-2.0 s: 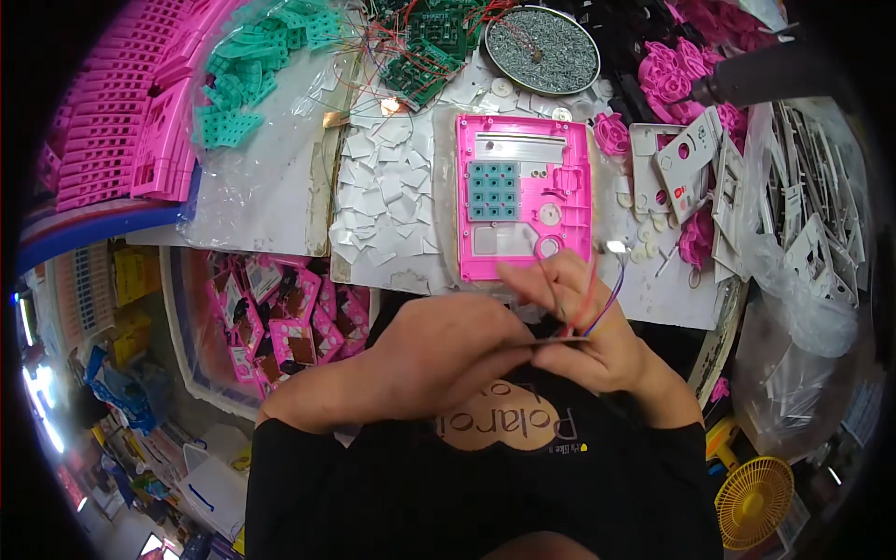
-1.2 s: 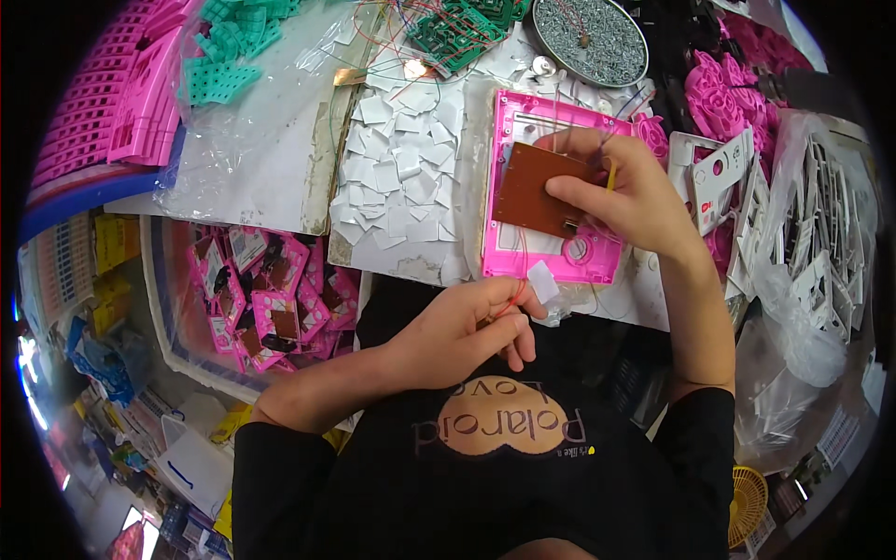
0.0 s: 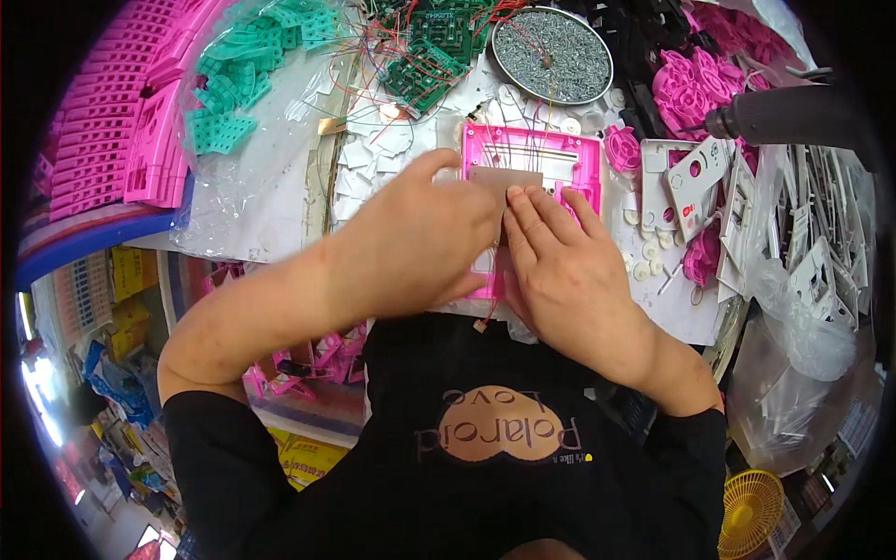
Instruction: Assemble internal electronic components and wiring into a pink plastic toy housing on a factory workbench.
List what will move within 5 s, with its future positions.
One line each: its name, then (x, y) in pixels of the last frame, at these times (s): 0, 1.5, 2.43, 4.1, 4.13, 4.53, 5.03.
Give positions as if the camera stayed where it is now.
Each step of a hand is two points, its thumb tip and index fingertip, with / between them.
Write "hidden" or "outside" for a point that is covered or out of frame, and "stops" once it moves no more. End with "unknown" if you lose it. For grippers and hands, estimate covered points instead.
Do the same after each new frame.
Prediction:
dark gray electric screwdriver: (798, 116) (781, 96) (776, 333) (764, 268) (764, 276) (758, 305) (772, 236)
left hand: (462, 280)/(484, 226) (537, 134)/(527, 119) (526, 260)/(527, 250) (514, 258)/(519, 256) (513, 257)/(520, 255) (524, 266)/(529, 255) (537, 52)/(526, 56)
right hand: (517, 268)/(511, 204) (739, 65)/outside (745, 405)/(781, 299) (746, 321)/(743, 226) (735, 343)/(738, 245) (710, 358)/(724, 266) (710, 222)/(705, 158)

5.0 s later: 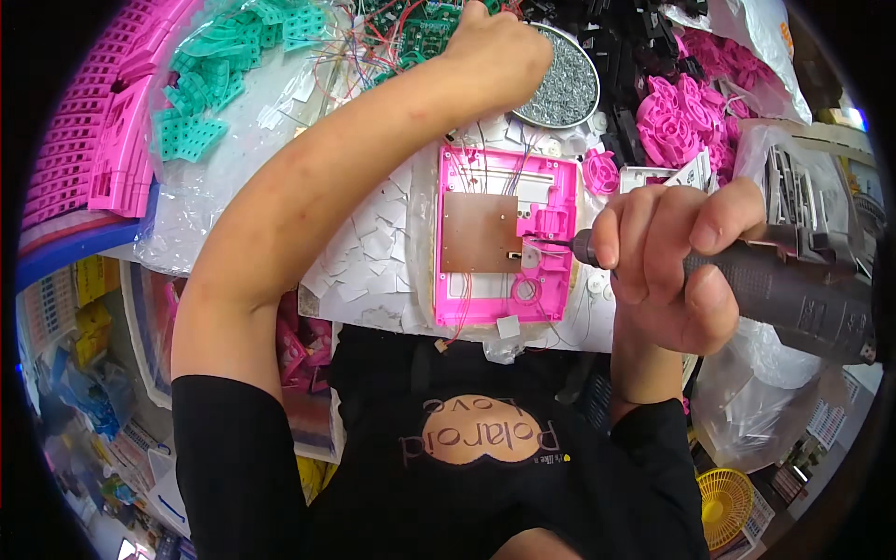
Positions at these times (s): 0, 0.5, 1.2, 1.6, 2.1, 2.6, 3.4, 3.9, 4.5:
dark gray electric screwdriver: (749, 283) (685, 296) (701, 332) (679, 327) (638, 213) (644, 213) (699, 280) (695, 258) (632, 192)
left hand: (518, 68)/(506, 71) (522, 57)/(512, 61) (458, 277)/(466, 272) (466, 280)/(457, 271) (457, 300)/(450, 289) (440, 310)/(435, 297) (455, 252)/(448, 248) (459, 274)/(446, 242) (461, 308)/(462, 267)
right hand: (700, 287)/(702, 223) (565, 308)/(589, 250) (602, 412)/(637, 323) (576, 385)/(597, 305) (470, 213)/(506, 185) (488, 210)/(501, 165) (613, 324)/(600, 237) (556, 247)/(560, 196) (439, 200)/(485, 182)

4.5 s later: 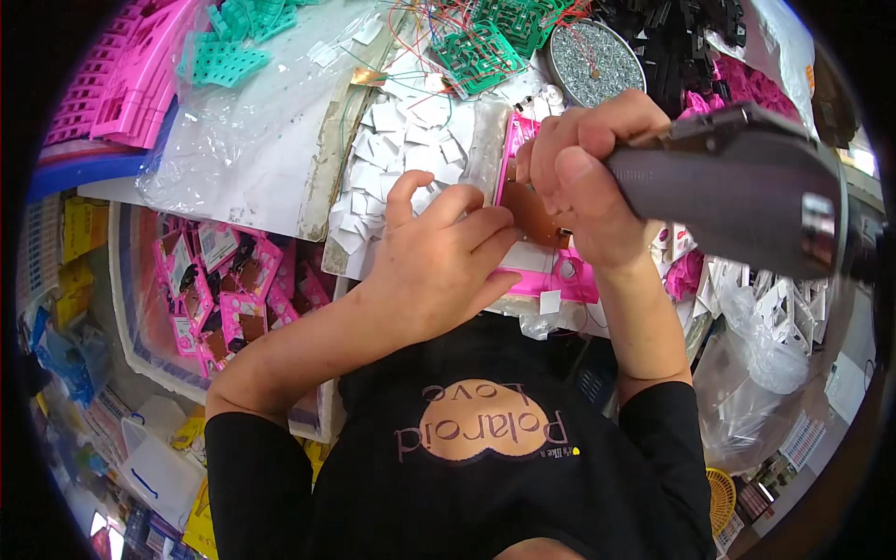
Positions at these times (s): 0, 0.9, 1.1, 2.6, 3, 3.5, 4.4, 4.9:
dark gray electric screwdriver: (700, 185) (832, 178) stops
left hand: (500, 279)/(509, 237) (496, 244)/(497, 237) (499, 256)/(504, 240) (509, 252)/(508, 245) (529, 255)/(526, 247) (514, 242)/(517, 231) (497, 242)/(516, 228) (468, 230)/(464, 227)
right hand: (550, 152)/(586, 147) (539, 239)/(545, 232) (539, 236)/(548, 236) (545, 241)/(558, 231) (541, 267)/(553, 245) (533, 282)/(531, 263) (529, 285)/(515, 257) (532, 290)/(510, 253)

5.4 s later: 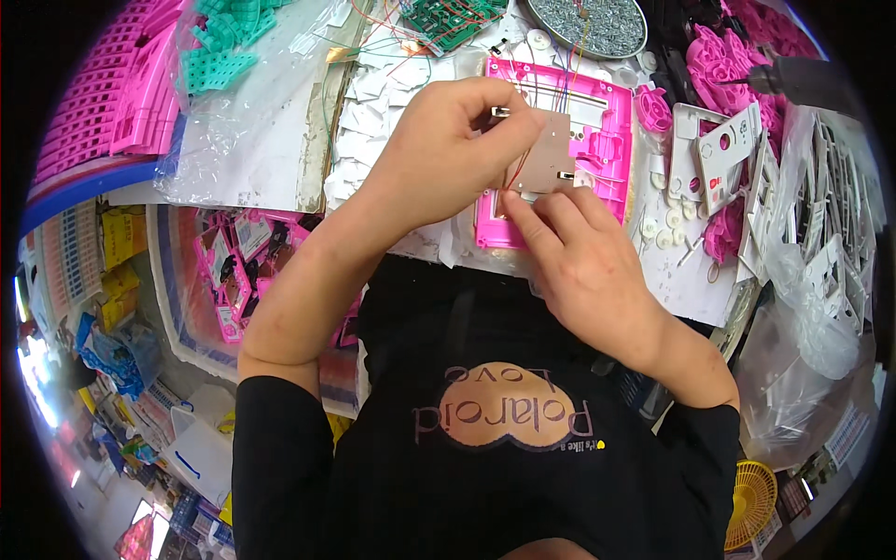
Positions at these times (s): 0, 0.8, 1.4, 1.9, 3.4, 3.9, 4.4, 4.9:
left hand: (535, 123)/(527, 146) (545, 204)/(536, 196) (488, 253)/(505, 226) (475, 251)/(491, 218) (565, 296)/(598, 253) (475, 51)/(466, 45) (537, 98)/(540, 79) (514, 75)/(534, 42)
right hand: (539, 249)/(520, 199) (590, 238)/(586, 194) (580, 258)/(583, 245) (599, 259)/(603, 242) (564, 98)/(577, 93) (524, 155)/(515, 138) (538, 51)/(502, 31) (571, 95)/(577, 92)

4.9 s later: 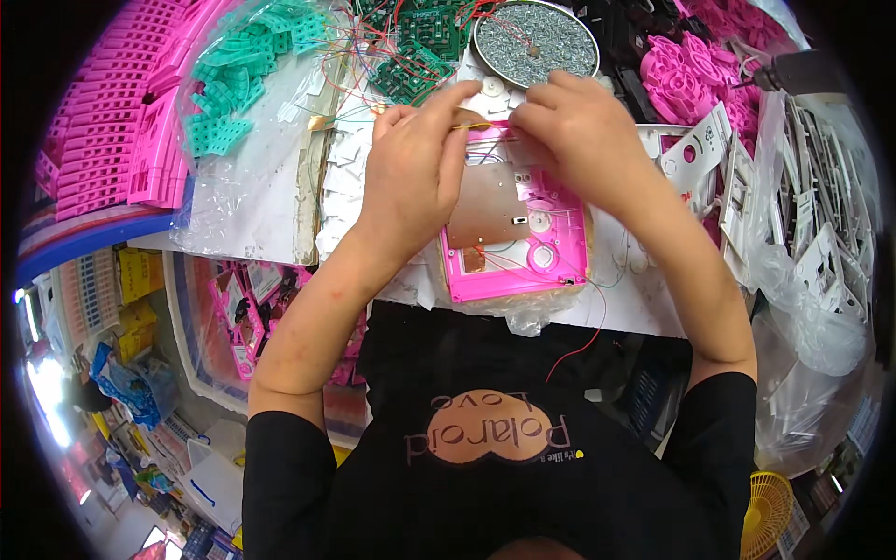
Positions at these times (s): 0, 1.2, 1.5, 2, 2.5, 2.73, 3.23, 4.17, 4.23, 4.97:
left hand: (462, 130)/(475, 95) (509, 163)/(508, 162) (516, 178)/(511, 172) (510, 168)/(510, 154) (508, 164)/(509, 152) (515, 172)/(510, 160) (516, 156)/(520, 143) (437, 61)/(428, 55) (393, 61)/(374, 58) (436, 133)/(419, 122)
right hand: (522, 137)/(527, 133) (537, 212)/(542, 206) (552, 205)/(555, 197) (558, 185)/(550, 171) (535, 182)/(536, 171) (541, 192)/(540, 176) (544, 211)/(535, 189) (546, 222)/(526, 182) (546, 221)/(531, 188) (496, 211)/(491, 167)

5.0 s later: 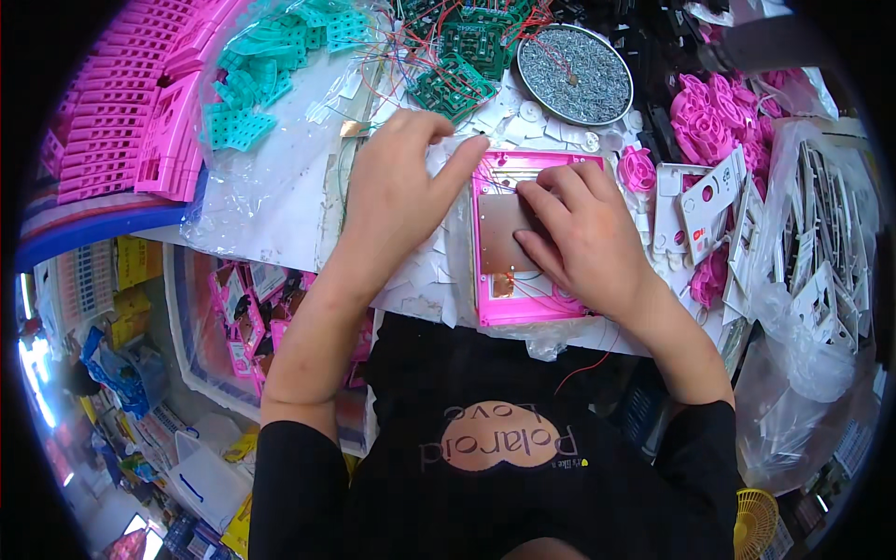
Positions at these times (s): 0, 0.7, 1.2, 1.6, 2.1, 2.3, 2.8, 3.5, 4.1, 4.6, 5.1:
black plastic insert: hidden hidden hidden hidden hidden hidden (644, 262) (535, 216) (538, 237) (532, 225) (528, 229)
left hand: (478, 153)/(460, 140) (519, 191)/(513, 180) (508, 204)/(518, 189) (501, 213)/(515, 204) (502, 207)/(505, 199) (494, 198)/(493, 189) (497, 179)/(495, 169) (498, 187)/(497, 178) (512, 212)/(513, 202) (496, 210)/(504, 198) (492, 250)/(510, 228)
right hand: (527, 235)/(527, 192) (539, 193)/(539, 162) (575, 239)/(554, 188) (575, 227)/(554, 177) (670, 48)/(661, 27) unknown

